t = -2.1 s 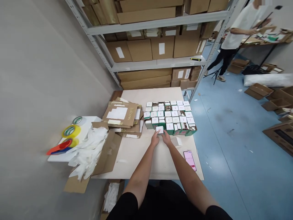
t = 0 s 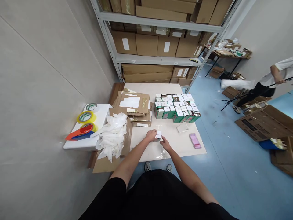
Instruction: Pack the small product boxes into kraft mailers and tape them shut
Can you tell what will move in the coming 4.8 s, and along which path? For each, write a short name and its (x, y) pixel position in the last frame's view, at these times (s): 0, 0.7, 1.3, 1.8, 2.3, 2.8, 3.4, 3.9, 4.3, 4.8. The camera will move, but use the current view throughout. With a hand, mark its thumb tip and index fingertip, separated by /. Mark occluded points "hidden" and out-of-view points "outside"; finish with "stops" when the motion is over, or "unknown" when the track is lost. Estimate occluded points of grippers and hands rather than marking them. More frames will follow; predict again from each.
cream bottle with metal lid: hidden hidden hidden (158, 134) (158, 135) (158, 135) (158, 134) (160, 127) (164, 122) (167, 124)
left hand: (158, 139)/(157, 133) (155, 130)/(153, 129) (156, 132)/(155, 130) (155, 134)/(155, 129) (159, 140)/(156, 131) stops
right hand: (160, 142)/(159, 135) (161, 143)/(159, 136) (158, 139)/(158, 134) (159, 139)/(159, 135) (162, 135)/(161, 137) (161, 134)/(161, 132) (157, 138)/(159, 134) (160, 123)/(164, 120) (164, 115)/(169, 113) (168, 115)/(170, 112)

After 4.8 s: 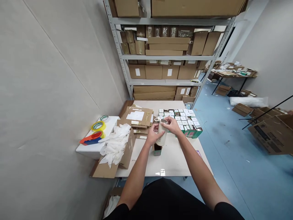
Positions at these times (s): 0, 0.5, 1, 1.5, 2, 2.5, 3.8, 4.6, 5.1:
cream bottle with metal lid: (162, 133) (163, 131) (163, 130) (160, 129) (158, 130) (156, 130) stops
left hand: (164, 131)/(160, 124) (167, 129)/(161, 124) (167, 127)/(156, 118) (164, 125)/(153, 116) (161, 125)/(151, 116) (158, 125)/(149, 117) (160, 125)/(150, 116) (158, 124)/(150, 117) (158, 124)/(147, 117)
right hand: (161, 123)/(164, 122) (168, 129)/(167, 122) (161, 139)/(166, 131) (159, 140)/(167, 126) (157, 139)/(165, 125) (155, 139)/(164, 126) stops

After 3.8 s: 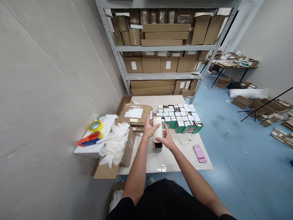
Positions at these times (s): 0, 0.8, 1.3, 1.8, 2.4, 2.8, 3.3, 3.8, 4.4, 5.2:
cream bottle with metal lid: (157, 130) (157, 130) (156, 130) (158, 131) (158, 136) (156, 138) (157, 139) (159, 144) stops
left hand: (161, 124)/(149, 115) (158, 123)/(149, 116) (158, 124)/(146, 116) (153, 121)/(148, 116) (160, 129)/(154, 125) (157, 134)/(154, 130) (159, 141)/(156, 133) (160, 148)/(158, 142) (157, 144)/(155, 142) (158, 144)/(157, 142)
right hand: (156, 138)/(165, 123) (155, 139)/(163, 124) (155, 138)/(163, 123) (157, 139)/(165, 126) (157, 143)/(162, 131) (163, 144)/(164, 141) (162, 143)/(163, 147) (162, 143)/(163, 146) (163, 142)/(164, 146) (164, 144)/(164, 142)

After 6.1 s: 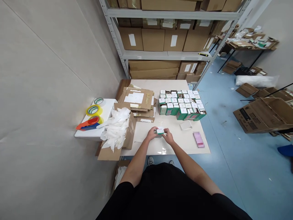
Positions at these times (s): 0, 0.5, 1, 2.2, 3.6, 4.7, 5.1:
small green and white product box: (160, 133) (160, 132) (160, 132) (153, 124) stops
orange and blue tape dispenser: (90, 123) (90, 123) (90, 123) (90, 123) (94, 126) (154, 121) (181, 135)
left hand: (158, 135)/(159, 130) (159, 135)/(159, 130) (159, 135)/(159, 129) (152, 126)/(149, 119) (76, 155)/(73, 150) (124, 128)/(122, 125) (157, 131)/(154, 128)
right hand: (163, 134)/(163, 131) (163, 134)/(162, 132) (162, 135)/(161, 131) (163, 131)/(160, 126) (94, 127)/(94, 125) (155, 126)/(155, 126) (182, 140)/(181, 139)

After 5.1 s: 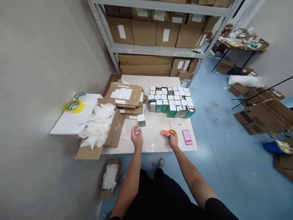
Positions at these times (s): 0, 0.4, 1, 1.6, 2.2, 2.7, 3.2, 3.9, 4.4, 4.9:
orange and blue tape dispenser: (169, 133) (176, 138) stops
kraft mailer carton with white label: (125, 95) (125, 95) (125, 95) (125, 95) (124, 97) (127, 84) (140, 88) (149, 118) (149, 131) (149, 131)
left hand: (140, 129)/(138, 126) (148, 131)/(145, 127) (141, 114)/(137, 109) (111, 96)/(111, 94) (113, 94)/(113, 93) (109, 82)/(110, 80) (122, 89)/(122, 84) (134, 124)/(130, 119) (137, 133)/(133, 126) (139, 135)/(136, 127)
right hand: (170, 138)/(169, 137) (175, 142)/(175, 139) (153, 115)/(153, 110) (125, 95)/(127, 91) (129, 104)/(132, 101) (137, 90)/(142, 88) (152, 95)/(156, 93) (164, 122)/(166, 119) (161, 132)/(163, 125) (158, 130)/(159, 126)

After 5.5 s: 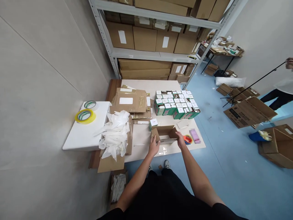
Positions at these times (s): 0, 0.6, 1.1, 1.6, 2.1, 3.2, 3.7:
left hand: (159, 140)/(155, 135) (157, 140)/(155, 135) (156, 138)/(154, 136) (158, 136)/(155, 126) (164, 140)/(156, 132) (166, 138)/(156, 132) (167, 140)/(157, 133)
right hand: (176, 133)/(175, 131) (173, 134)/(172, 130) (171, 136)/(171, 131) (171, 135)/(176, 128) (172, 135)/(173, 129) (190, 136)/(189, 131) (184, 143)/(183, 139)

